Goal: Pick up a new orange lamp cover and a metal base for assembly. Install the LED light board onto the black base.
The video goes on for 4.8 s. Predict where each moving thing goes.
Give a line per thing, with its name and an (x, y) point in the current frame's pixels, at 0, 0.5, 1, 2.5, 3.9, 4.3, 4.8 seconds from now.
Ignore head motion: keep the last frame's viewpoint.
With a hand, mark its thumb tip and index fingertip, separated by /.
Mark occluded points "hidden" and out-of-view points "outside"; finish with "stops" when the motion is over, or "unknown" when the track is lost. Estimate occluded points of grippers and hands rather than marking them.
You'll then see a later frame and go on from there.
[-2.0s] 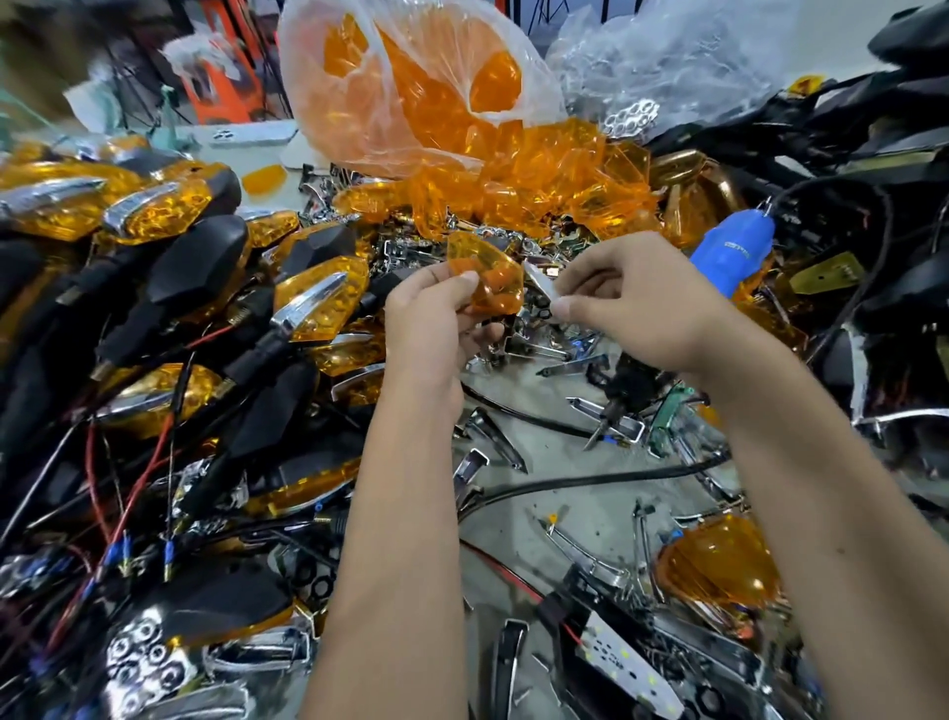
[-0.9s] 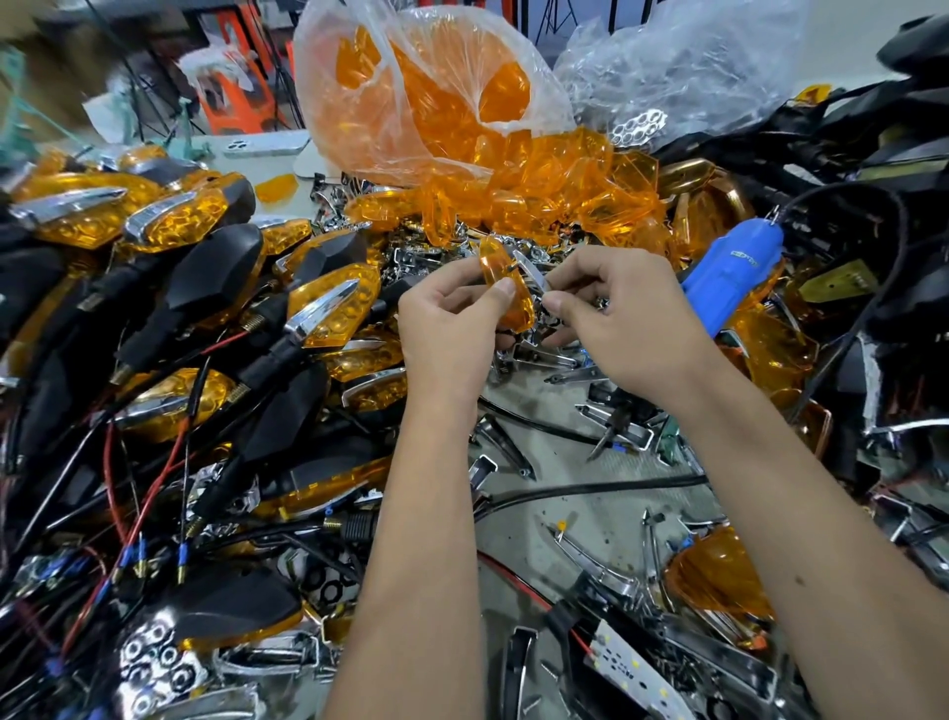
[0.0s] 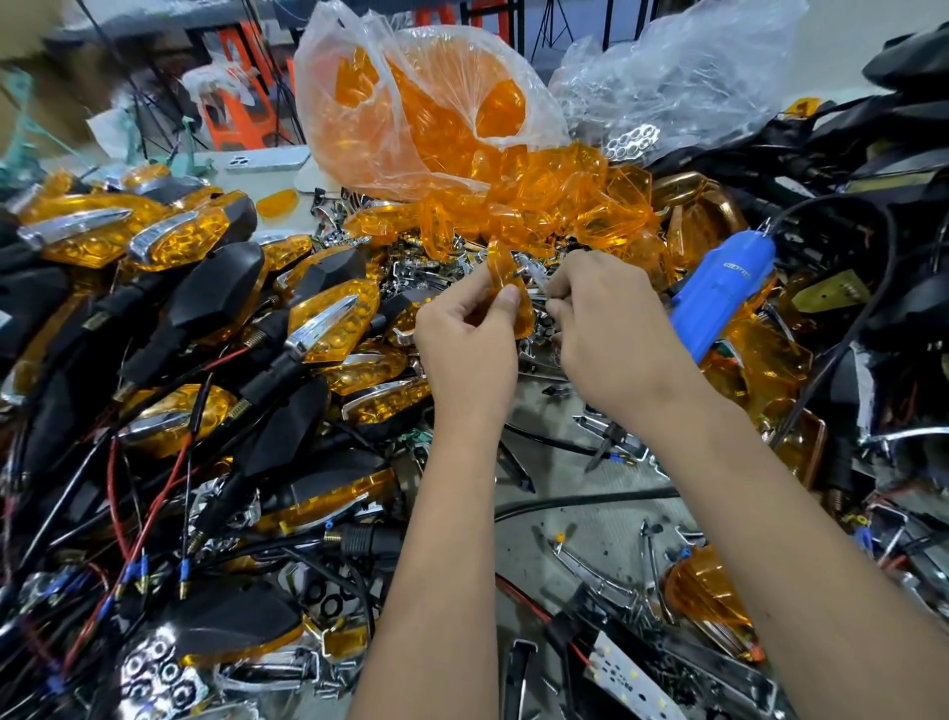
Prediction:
orange lamp cover: (510, 288) (503, 279) (520, 279) (831, 381) (721, 378) stops
chrome trim strip: (534, 276) (512, 288) (521, 282) hidden (760, 396) hidden hidden
black turn signal base with cable: hidden hidden hidden hidden (513, 198) (543, 314) (564, 307)
white LED light board: hidden hidden hidden hidden (511, 195) (545, 314) (564, 304)
left hand: (510, 288)/(540, 268) (514, 288)/(513, 280) (537, 293)/(510, 278) (774, 357)/(804, 338) (498, 193)/(516, 205) (548, 306)/(572, 316) (564, 304)/(582, 315)
right hand: (553, 299)/(550, 298) (519, 317)/(546, 305) (534, 309)/(543, 284) (918, 343)/(899, 291) (642, 267)/(636, 266) (564, 253)/(560, 256) (576, 258)/(579, 268)

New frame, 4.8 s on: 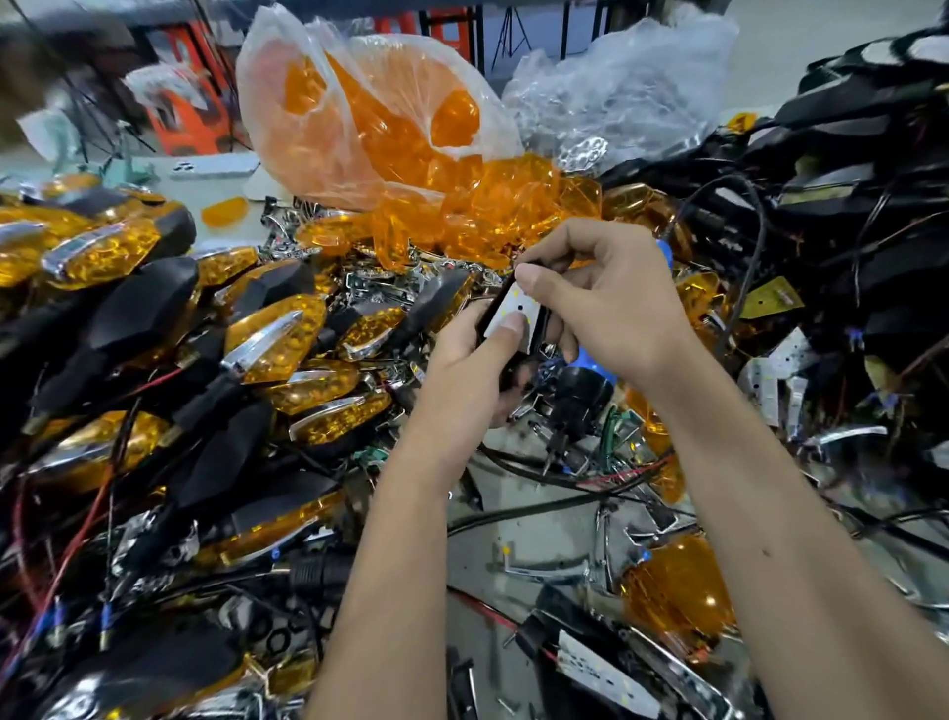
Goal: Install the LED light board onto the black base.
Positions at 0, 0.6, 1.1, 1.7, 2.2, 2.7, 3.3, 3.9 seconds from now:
black turn signal base with cable: (515, 318) (512, 310) (510, 304) (517, 342) (507, 362) (364, 338) (366, 340) (420, 337)
white LED light board: (515, 315) (513, 306) (510, 299) (517, 332) (438, 334) (362, 335) (366, 337) (418, 333)
left hand: (515, 315)/(533, 326) (517, 313)/(526, 328) (510, 306)/(512, 331) (519, 327)/(526, 338) (501, 327)/(527, 321) (361, 327)/(380, 316) (353, 322)/(374, 317) (406, 320)/(427, 318)
right hand: (525, 270)/(528, 279) (523, 261)/(527, 271) (522, 252)/(518, 262) (513, 283)/(516, 297) (498, 317)/(503, 324) (504, 334)/(502, 333) (408, 357)/(391, 315) (527, 352)/(542, 321)

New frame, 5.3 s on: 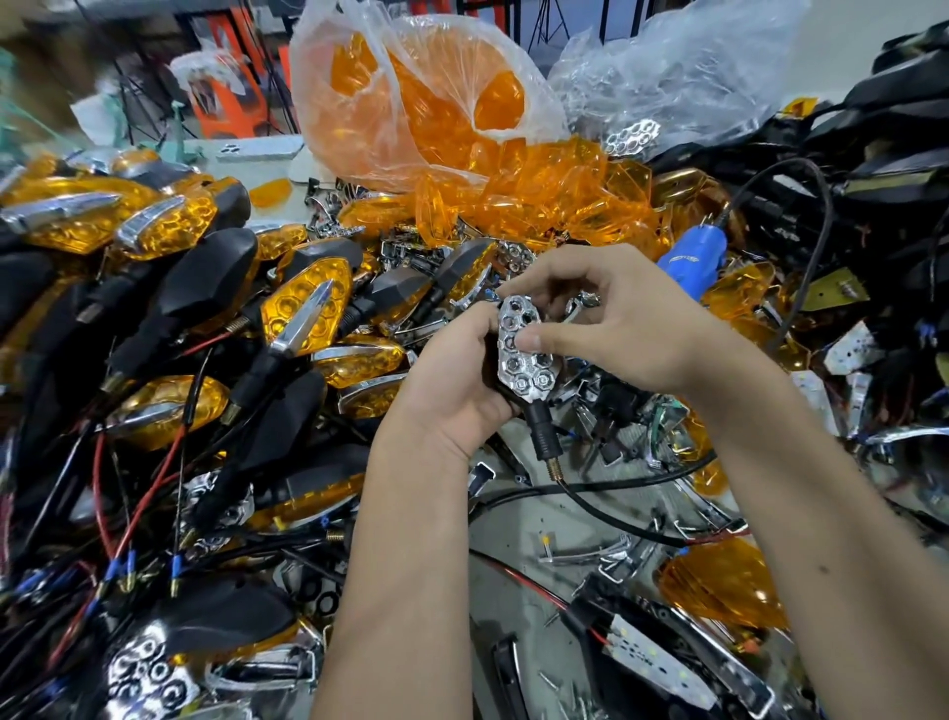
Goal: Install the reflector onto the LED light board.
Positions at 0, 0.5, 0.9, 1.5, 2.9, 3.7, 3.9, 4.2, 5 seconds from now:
black turn signal base with cable: (528, 362) (520, 350) (503, 335) (514, 287) (473, 317) (453, 333) (435, 326) (468, 318) (518, 329)
chrome multi-hole reflector: (523, 349) (516, 335) (501, 326) (504, 275) (469, 305) (449, 322) (432, 317) (465, 308) (516, 319)
left hand: (513, 319)/(548, 313) (506, 304)/(545, 278) (503, 288)/(513, 285) (506, 259)/(520, 251) (475, 277)/(483, 279) (457, 290)/(461, 292) (445, 285)/(445, 288) (474, 275)/(478, 277) (526, 291)/(529, 294)
right hand: (519, 337)/(507, 299) (512, 341)/(484, 278) (502, 334)/(514, 251) (522, 310)/(532, 309) (681, 286)/(654, 286) (617, 293)/(599, 291) (612, 285)/(592, 286) (718, 258)/(704, 264) (717, 410)/(713, 386)

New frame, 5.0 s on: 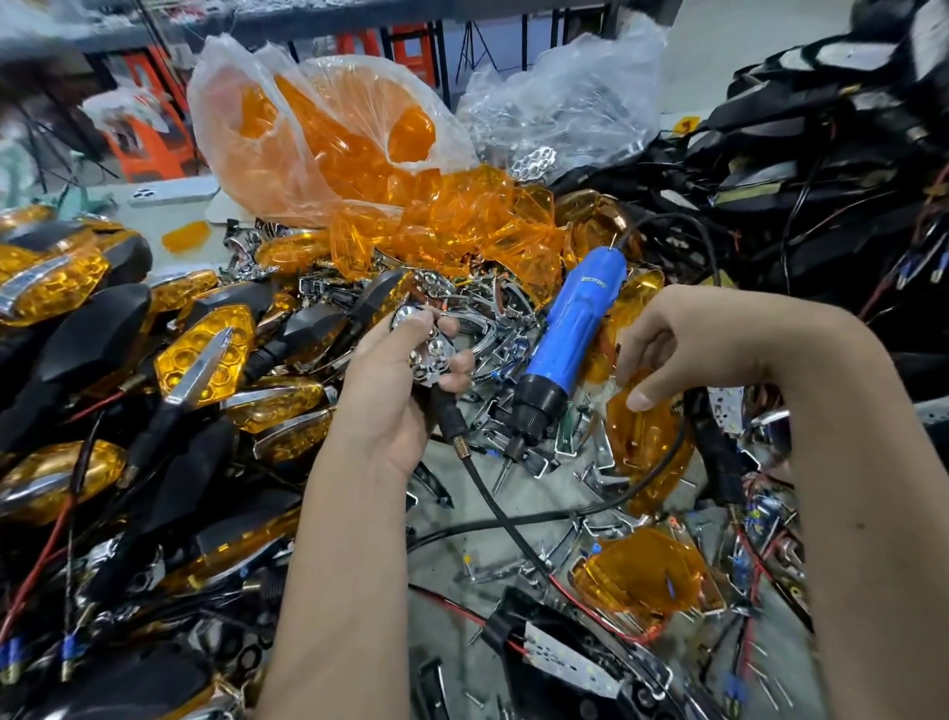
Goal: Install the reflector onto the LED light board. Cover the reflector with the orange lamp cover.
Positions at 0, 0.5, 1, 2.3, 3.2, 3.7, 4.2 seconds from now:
orange lamp cover: (641, 419) (531, 277) (491, 250) (439, 364) (398, 331) (362, 387) (363, 383)
chrome trim strip: hidden hidden (508, 274) (469, 374) (416, 334) (370, 402) (371, 396)
black turn signal base with cable: (429, 355) (435, 362) (431, 346) (454, 380) (427, 346) (370, 365) (373, 356)
left hand: (434, 318)/(435, 321) (441, 323)/(445, 319) (437, 306)/(441, 298) (440, 337)/(471, 323) (350, 278)/(412, 296) (272, 314)/(330, 351) (285, 312)/(339, 339)
right hand: (619, 412)/(614, 390) (553, 262)/(610, 238) (542, 201)/(497, 225) (426, 304)/(425, 299) (412, 324)/(419, 336) (376, 411)/(391, 359) (384, 399)/(395, 352)

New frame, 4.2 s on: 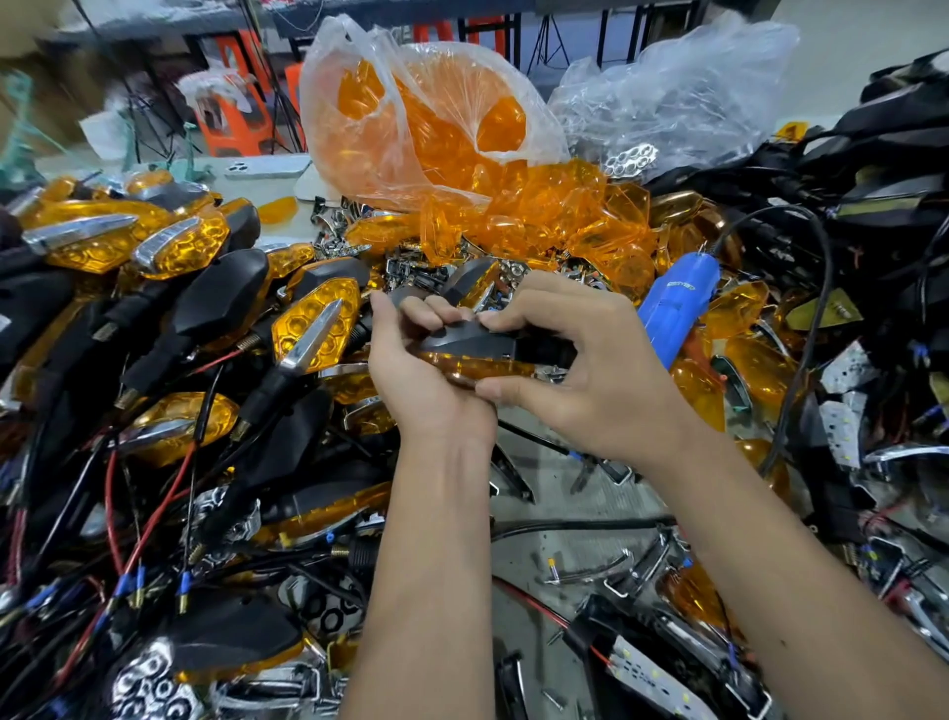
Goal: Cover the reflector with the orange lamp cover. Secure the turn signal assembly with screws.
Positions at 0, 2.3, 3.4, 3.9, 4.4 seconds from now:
orange lamp cover: (472, 367) (485, 343) hidden hidden hidden
black turn signal base with cable: (472, 341) (478, 362) (449, 328) (445, 336) (440, 344)
left hand: (388, 290)/(441, 322) (365, 287)/(428, 334) (442, 278)/(458, 292) unknown
right hand: (480, 386)/(496, 340) (480, 381)/(486, 342) (547, 442)/(569, 437) unknown

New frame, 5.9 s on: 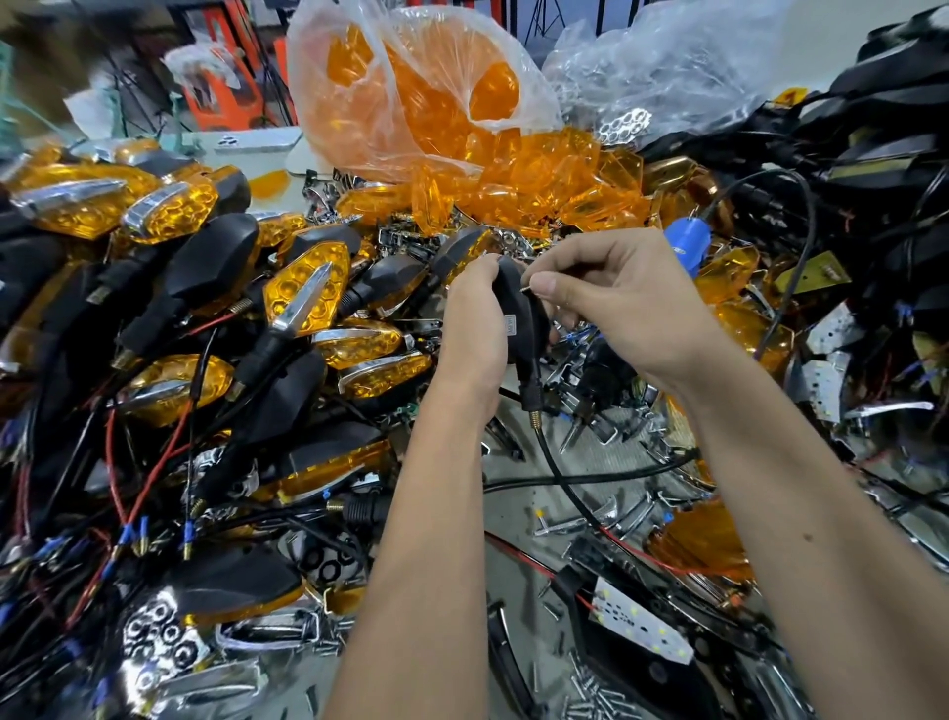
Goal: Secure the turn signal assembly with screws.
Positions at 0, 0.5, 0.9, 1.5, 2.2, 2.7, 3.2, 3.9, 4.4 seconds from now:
black turn signal base with cable: (516, 315) (516, 306) (531, 303) (528, 301) (527, 300) (521, 303) (518, 282) (509, 294) (498, 299)
small silver screw: (525, 288) (535, 279) (549, 278) (542, 277) hidden hidden hidden hidden hidden
left hand: (490, 260)/(537, 285) (484, 261)/(534, 273) (493, 259)/(539, 261) (491, 258)/(531, 263) (493, 255)/(527, 258) (484, 239)/(548, 258) (497, 230)/(520, 258) (489, 249)/(501, 277) (496, 248)/(529, 260)
right hand: (535, 285)/(529, 284) (543, 275)/(538, 273) (551, 268)/(548, 268) (547, 267)/(546, 276) (538, 274)/(547, 279) (527, 264)/(543, 284) (500, 313)/(515, 313) (482, 319)/(507, 335) (591, 221)/(630, 273)

